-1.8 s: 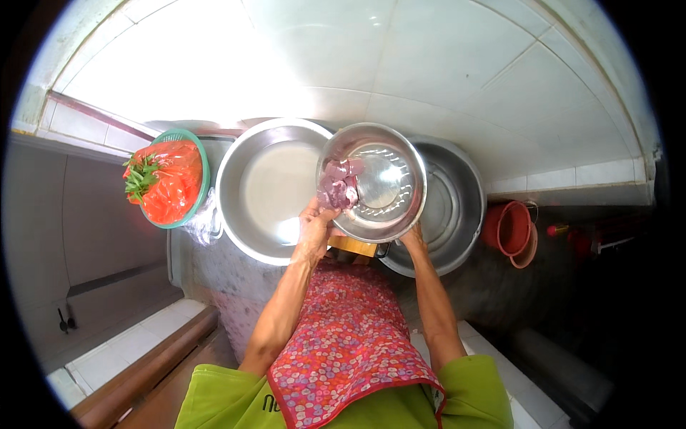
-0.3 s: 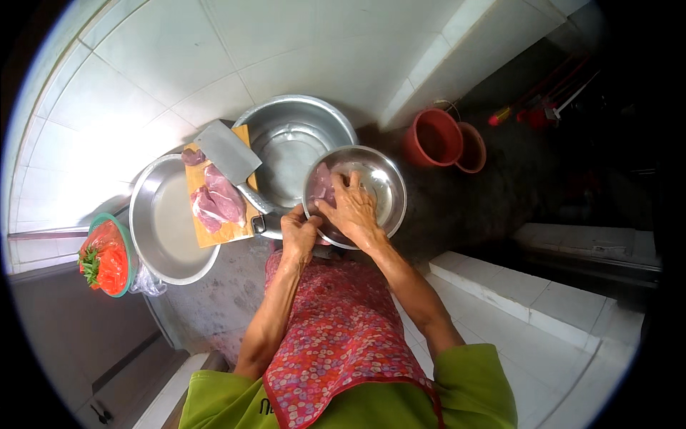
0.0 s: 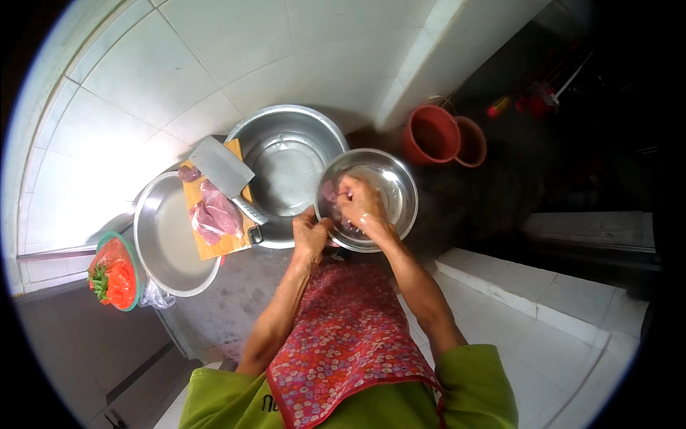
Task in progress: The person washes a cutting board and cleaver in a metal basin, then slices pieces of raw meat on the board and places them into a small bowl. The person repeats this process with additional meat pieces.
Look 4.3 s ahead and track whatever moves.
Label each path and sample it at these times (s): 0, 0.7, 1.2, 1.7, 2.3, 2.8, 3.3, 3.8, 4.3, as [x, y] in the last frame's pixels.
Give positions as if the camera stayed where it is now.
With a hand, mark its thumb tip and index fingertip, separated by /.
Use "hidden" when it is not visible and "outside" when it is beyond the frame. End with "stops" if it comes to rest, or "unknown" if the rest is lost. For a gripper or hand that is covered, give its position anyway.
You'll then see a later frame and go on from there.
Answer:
small steel bowl: [367, 201] [372, 184] [370, 187] [361, 190] [364, 189] [379, 183] [382, 186] [377, 193] [377, 199]
handful of dark meat slices: [336, 196] [344, 171] [371, 168] [391, 187] [344, 210] [358, 208] [369, 209] [366, 213] [356, 221]
left hand: [330, 220]/[333, 209] [332, 201]/[339, 191] [332, 204]/[337, 193] [334, 203]/[332, 188] [335, 205]/[336, 189] [348, 200]/[348, 185] [354, 201]/[352, 186] [348, 206]/[348, 191] [346, 210]/[347, 197]
right hand: [343, 193]/[343, 192] [344, 189]/[348, 151] [359, 171]/[363, 164] [398, 174]/[383, 167] [342, 217]/[340, 201] [358, 209]/[357, 199] [368, 209]/[367, 194] [360, 218]/[367, 197] [355, 220]/[358, 210]

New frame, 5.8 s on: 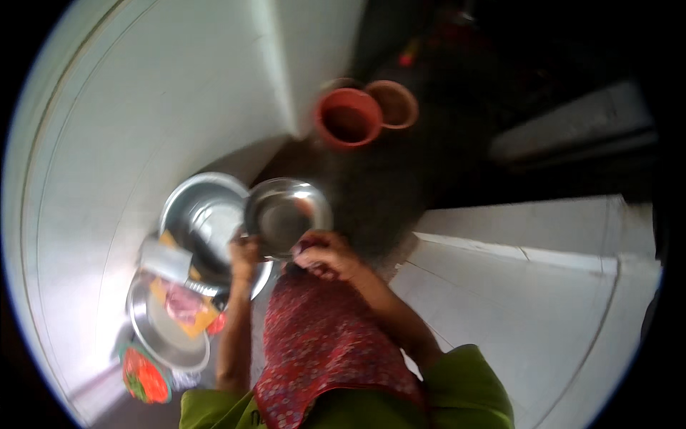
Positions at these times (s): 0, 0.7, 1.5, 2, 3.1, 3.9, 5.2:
small steel bowl: [287, 218] [428, 152] [220, 235] [216, 232] [208, 229] [201, 232] [201, 232]
handful of dark meat slices: [308, 252] [425, 226] [239, 244] [241, 238] [232, 230] [207, 233] [206, 235]
steel cleaver: [166, 261] [166, 261] [166, 261] [166, 261] [166, 261] [166, 261] [189, 271]
long lean pink pork slab: [188, 300] [188, 300] [188, 300] [188, 300] [188, 300] [188, 300] [185, 280]
left hand: [251, 237]/[247, 226] [401, 154]/[401, 134] [242, 257]/[238, 256] [242, 251]/[241, 253] [239, 252]/[233, 255] [246, 255]/[243, 258] [178, 272]/[167, 273]
right hand: [301, 256]/[298, 251] [422, 218]/[422, 214] [248, 251]/[236, 239] [254, 237]/[250, 229] [242, 231]/[228, 219] [223, 238]/[218, 228] [244, 292]/[235, 278]

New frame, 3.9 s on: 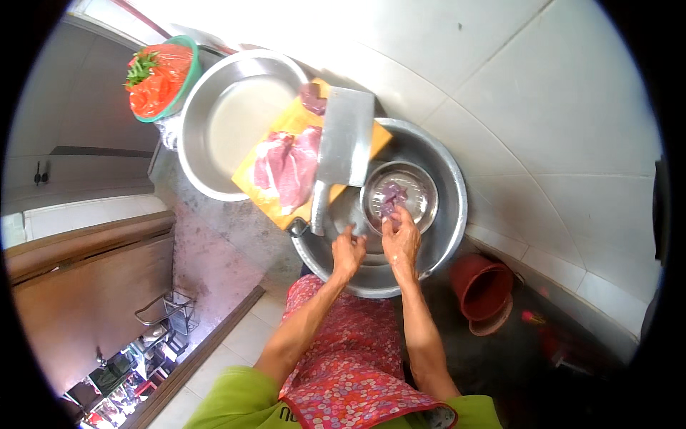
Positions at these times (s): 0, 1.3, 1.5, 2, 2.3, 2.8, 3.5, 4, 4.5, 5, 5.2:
steel cleaver: [345, 138] [344, 191] [342, 193] [299, 200] [309, 191] [322, 208] [354, 227] [355, 216] [345, 204] [295, 179] [313, 177]
long lean pink pork slab: [300, 168] [319, 164] [337, 143] [329, 145] [329, 145] [329, 145] [338, 150] [256, 193] [291, 176] [283, 181] [273, 181]
pork chunk with white fat: [271, 161] [271, 161] [271, 161] [279, 153] [249, 161] [303, 117] [290, 119] stops
left hand: [361, 236]/[354, 226] [330, 153]/[324, 129] [335, 148]/[329, 119] [286, 169]/[277, 149] [247, 164]/[269, 157] [307, 138]/[310, 111] [332, 161]/[321, 139] [250, 178]/[259, 171] [292, 192]/[297, 162] [285, 198]/[284, 169] [298, 195]/[296, 164]
right hand: [385, 219]/[396, 206] [327, 271]/[342, 254] [331, 270]/[344, 252] [320, 274]/[331, 264] [319, 267]/[329, 260] [331, 288]/[341, 276] [342, 296]/[350, 286] [348, 288]/[356, 277] [347, 281]/[355, 266] [336, 259]/[343, 244] [344, 255]/[351, 239]

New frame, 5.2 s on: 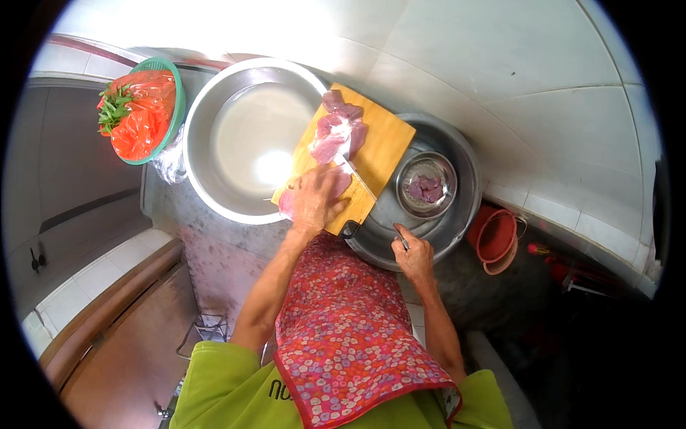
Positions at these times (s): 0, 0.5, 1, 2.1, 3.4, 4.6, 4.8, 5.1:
steel cleaver: [362, 183] [370, 187] [355, 186] [376, 192] [366, 184] [368, 201] [389, 217] [400, 221]
left hand: [342, 199]/[335, 172] [339, 153]/[343, 141] [346, 191]/[347, 171] [353, 182]/[347, 169] [344, 182]/[344, 170] [344, 174]/[344, 164] [355, 181]/[358, 173] [364, 168]/[363, 165]
right hand: [398, 240]/[397, 225] [402, 252]/[401, 238] [395, 246]/[397, 230] [398, 258]/[399, 244] [392, 243]/[394, 237] [403, 262]/[405, 250] [411, 271]/[413, 261] [405, 274]/[405, 271]

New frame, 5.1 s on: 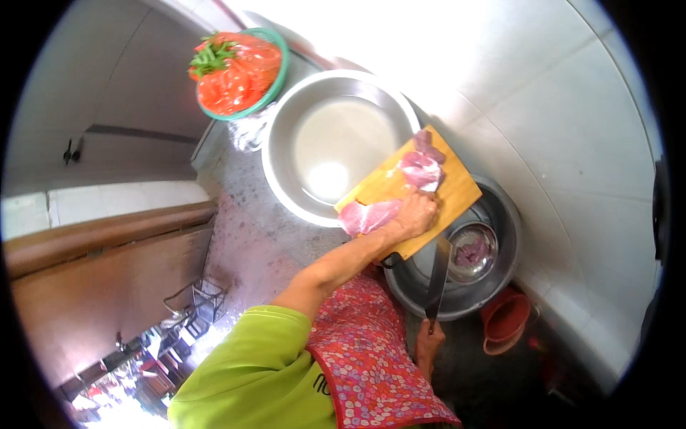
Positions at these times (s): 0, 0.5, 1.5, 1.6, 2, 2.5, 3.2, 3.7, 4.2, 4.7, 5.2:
steel cleaver: [439, 270] [444, 264] [439, 259] [438, 256] [404, 224] [407, 225] [408, 216] [413, 221] [425, 224] [406, 223] [405, 221]
long lean pink pork slab: [371, 216] [371, 216] [371, 216] [371, 216] [373, 216] [375, 217] [379, 217] [390, 216] [390, 216] [382, 216] [379, 217]
left hand: [429, 212]/[429, 209] [445, 197]/[453, 187] [434, 149]/[433, 147] [433, 156]/[433, 152] [402, 230]/[409, 213] [403, 230]/[414, 213] [409, 223]/[416, 213] [390, 170]/[384, 166] [399, 143]/[399, 143] [412, 223]/[417, 211] [411, 223]/[413, 216]
right hand: [425, 319]/[426, 317] [431, 315]/[433, 310] [426, 310]/[428, 305] [426, 309]/[429, 304] [420, 288]/[428, 274] [425, 290]/[434, 275] [426, 277]/[428, 273] [428, 280]/[429, 277] [430, 285]/[431, 279] [426, 288]/[431, 278] [428, 280]/[429, 276]

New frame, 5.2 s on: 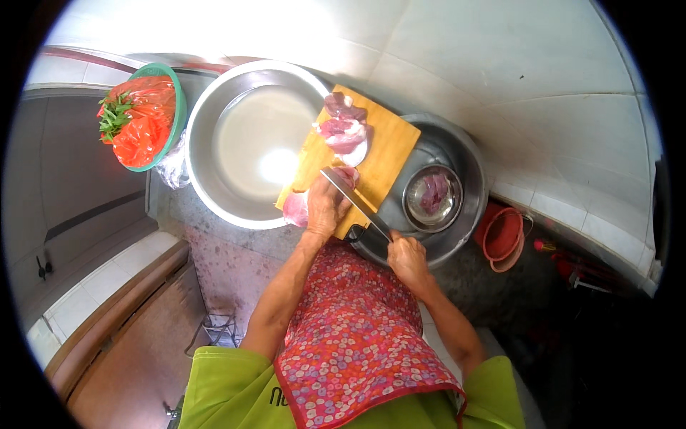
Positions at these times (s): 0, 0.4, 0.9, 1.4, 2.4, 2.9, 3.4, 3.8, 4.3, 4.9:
steel cleaver: [346, 191] [337, 184] [364, 173] [335, 181] [351, 164] [383, 169] [362, 185] [345, 192] [355, 186] [329, 184]
left hand: [350, 192]/[349, 185] [351, 193]/[348, 180] [344, 192]/[337, 177] [352, 195]/[343, 184] [342, 197]/[334, 181] [377, 209]/[376, 197] [348, 191]/[346, 178] [344, 199]/[342, 183] stops
right hand: [391, 242]/[392, 237] [378, 231]/[379, 227] [394, 230]/[397, 229] [379, 232]/[378, 229] [390, 219]/[391, 217] [411, 230]/[411, 224] [396, 242]/[397, 236] [390, 239]/[392, 233] [391, 234]/[394, 233] [379, 229]/[379, 228]

